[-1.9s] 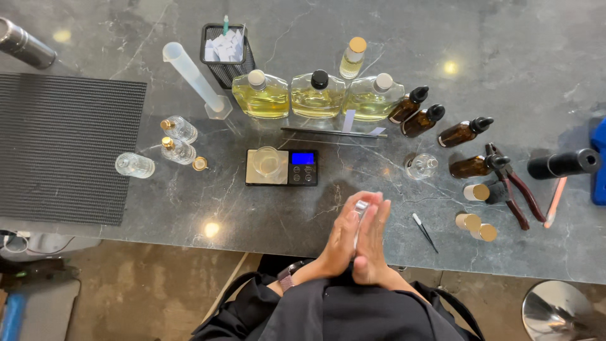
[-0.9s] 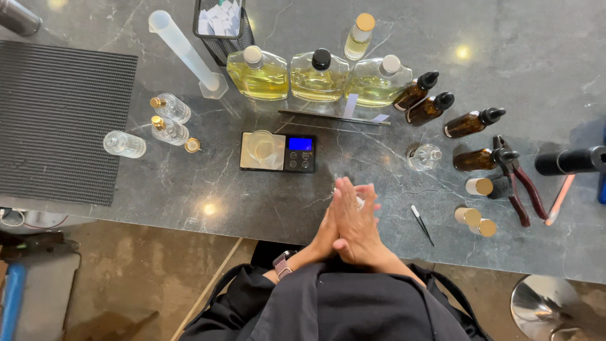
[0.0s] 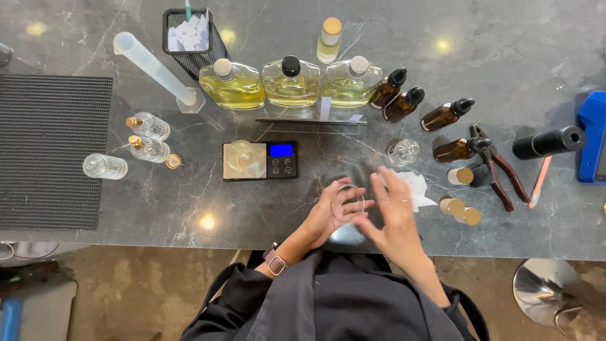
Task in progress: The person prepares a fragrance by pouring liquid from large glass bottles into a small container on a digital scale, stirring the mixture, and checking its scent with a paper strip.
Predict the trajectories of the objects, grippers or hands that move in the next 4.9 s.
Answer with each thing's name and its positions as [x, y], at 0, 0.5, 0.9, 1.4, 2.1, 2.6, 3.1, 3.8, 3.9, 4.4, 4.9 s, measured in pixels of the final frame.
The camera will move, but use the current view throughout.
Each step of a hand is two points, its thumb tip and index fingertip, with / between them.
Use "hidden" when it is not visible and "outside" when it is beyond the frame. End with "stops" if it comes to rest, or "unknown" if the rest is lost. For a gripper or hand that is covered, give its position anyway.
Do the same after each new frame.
small digital scale: [260, 161] [260, 161] [260, 161] [253, 163] [261, 178] [252, 177] stops
small glass beaker: [241, 155] [241, 155] [241, 155] [245, 158] [253, 176] [248, 174] stops
clear round glass dish: [348, 203] [347, 200] [326, 194] stops
large flat glass bottle of yellow liquid: [233, 88] [233, 88] [233, 88] [233, 88] [233, 88] [233, 88] [233, 84] [313, 221] [318, 240] [252, 257] [290, 248]
silver screw cap: [223, 67] [223, 67] [223, 67] [223, 67] [223, 67] [223, 67] [221, 68] [285, 220] [292, 244] hidden hidden
left hand: [334, 181]/[351, 179] [282, 220]/[289, 197] [233, 196]/[210, 145] [237, 192]/[219, 132] [234, 201]/[218, 140] [239, 109]/[233, 36] [233, 103]/[227, 62] [277, 234]/[284, 187] [278, 250]/[286, 218] [290, 311]/[283, 310] [301, 285]/[309, 296]
right hand: [362, 205]/[376, 174] [346, 220]/[355, 178] [325, 207]/[337, 155] [287, 189]/[292, 134] [304, 204]/[305, 147] [306, 202]/[300, 149] [303, 202]/[299, 150] [301, 220]/[332, 162] [301, 242]/[330, 175] [310, 263]/[296, 256] [317, 248]/[327, 248]

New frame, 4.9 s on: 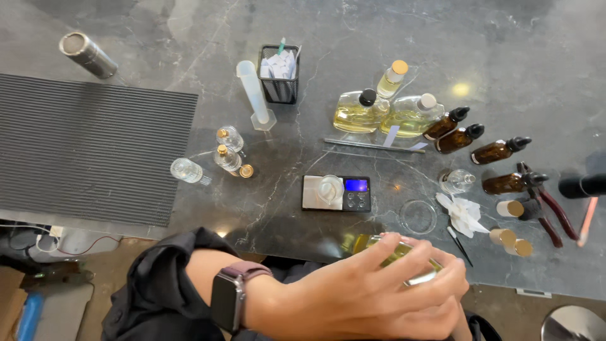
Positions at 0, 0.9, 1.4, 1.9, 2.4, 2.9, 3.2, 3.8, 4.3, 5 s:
large flat glass bottle of yellow liquid: [398, 256] [419, 263] [407, 225] [384, 189] [375, 180] [369, 178] [367, 176] stops
silver screw cap: hidden [415, 238] [392, 197] [350, 147] [276, 183] [276, 196] [276, 196] [273, 198] stops
left hand: [432, 283]/[446, 291] [431, 261]/[405, 239] [388, 207]/[412, 207] [371, 153]/[346, 147] [273, 172]/[278, 179] [272, 187]/[280, 194] [272, 188]/[279, 194] [269, 188]/[277, 195] stops
right hand: [408, 261]/[417, 262] [385, 263]/[406, 230] [382, 228]/[407, 198] [375, 201]/[398, 171] [365, 190]/[376, 163] [359, 186]/[367, 163] [361, 181]/[364, 161] [362, 178]/[359, 162] [367, 175]/[355, 162] [373, 177]/[354, 161]

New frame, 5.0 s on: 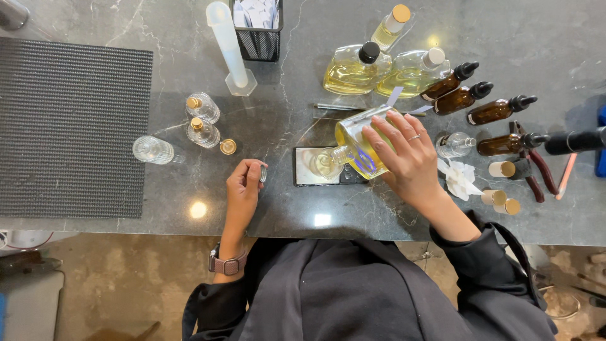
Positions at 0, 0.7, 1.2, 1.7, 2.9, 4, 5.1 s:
silver screw cap: [262, 173] [267, 175] [267, 174] [267, 174] [268, 173] [269, 173] [284, 137]
left hand: [254, 162]/[265, 168] [257, 163]/[268, 168] [259, 163]/[270, 169] [259, 163]/[270, 169] [260, 162]/[271, 168] [261, 162]/[272, 168] [290, 142]/[279, 122]
right hand: [381, 144]/[362, 128] [383, 143]/[363, 127] [381, 151]/[364, 128] [387, 153]/[363, 128] [387, 159]/[361, 129] [383, 163]/[359, 130] [359, 163]/[368, 120]

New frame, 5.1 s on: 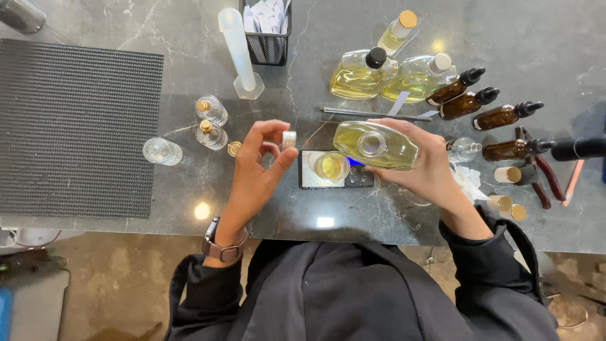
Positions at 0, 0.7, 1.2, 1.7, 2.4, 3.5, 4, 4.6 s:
crumpled white tissue: [469, 182] [469, 182] [469, 182] [469, 182] [469, 182] [370, 105] [437, 118] [511, 168]
large flat glass bottle of yellow liquid: [377, 146] [372, 107] [365, 83] [347, 82] [317, 81] [337, 72] [315, 58] [295, 72]
silver screw cap: [289, 140] [388, 75] [377, 32] [365, 19] [299, 45] [332, 31] [311, 23] [283, 52]
left hand: [295, 145]/[285, 126] [373, 120]/outside [352, 99]/[351, 55] [301, 99]/[347, 37] [331, 142]/outside [359, 117]/outside [347, 86]/outside [326, 68]/[265, 45]
right hand: [363, 166]/[372, 124] [363, 132]/[365, 94] [370, 106]/[368, 42] [366, 92]/[349, 68] [491, 119]/[479, 106] [370, 130]/[359, 129] [442, 129]/[440, 124] [512, 178]/[518, 177]

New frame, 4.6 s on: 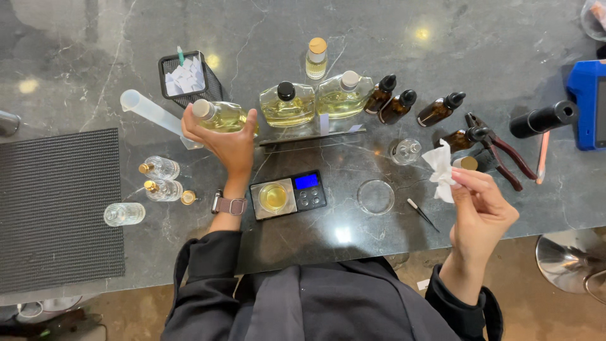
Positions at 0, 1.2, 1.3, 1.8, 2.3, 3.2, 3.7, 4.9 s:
small digital scale: [288, 195] [290, 198] [290, 202] [291, 204] [291, 204] [311, 194] stops
small glass beaker: [274, 197] [280, 198] [281, 202] [278, 205] [278, 205] [301, 192] stops
crumpled white tissue: [440, 170] [305, 158] [296, 161] [253, 172] [264, 172] stops
silver screw cap: [202, 109] [216, 107] stops
plastic graduated cylinder: [159, 116] [159, 116] [159, 116] [159, 116] [159, 116] [159, 116] [159, 116] [359, 182]
left hand: [255, 108]/[189, 105] [275, 228]/[247, 174] [276, 230]/[250, 178] [236, 192]/[234, 168] [254, 215]/[240, 176] [294, 218]/[268, 187] [207, 171]/[180, 158] [370, 203]/[357, 165]
right hand: [449, 177]/[451, 176] [317, 161]/[319, 169] [308, 164]/[312, 169] [267, 171]/[254, 183] [306, 200]/[294, 169] [346, 212]/[330, 163] [357, 203]/[352, 163] [363, 195]/[388, 181]

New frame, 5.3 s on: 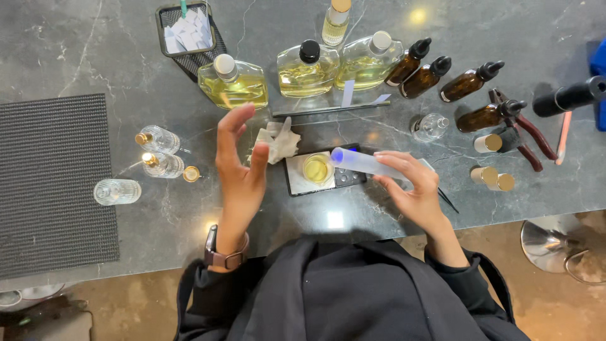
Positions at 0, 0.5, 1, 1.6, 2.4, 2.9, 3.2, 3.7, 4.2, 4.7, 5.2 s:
left hand: [262, 154]/[249, 106] [259, 172]/[248, 155] [255, 172]/[245, 156] [253, 170]/[244, 156] unknown

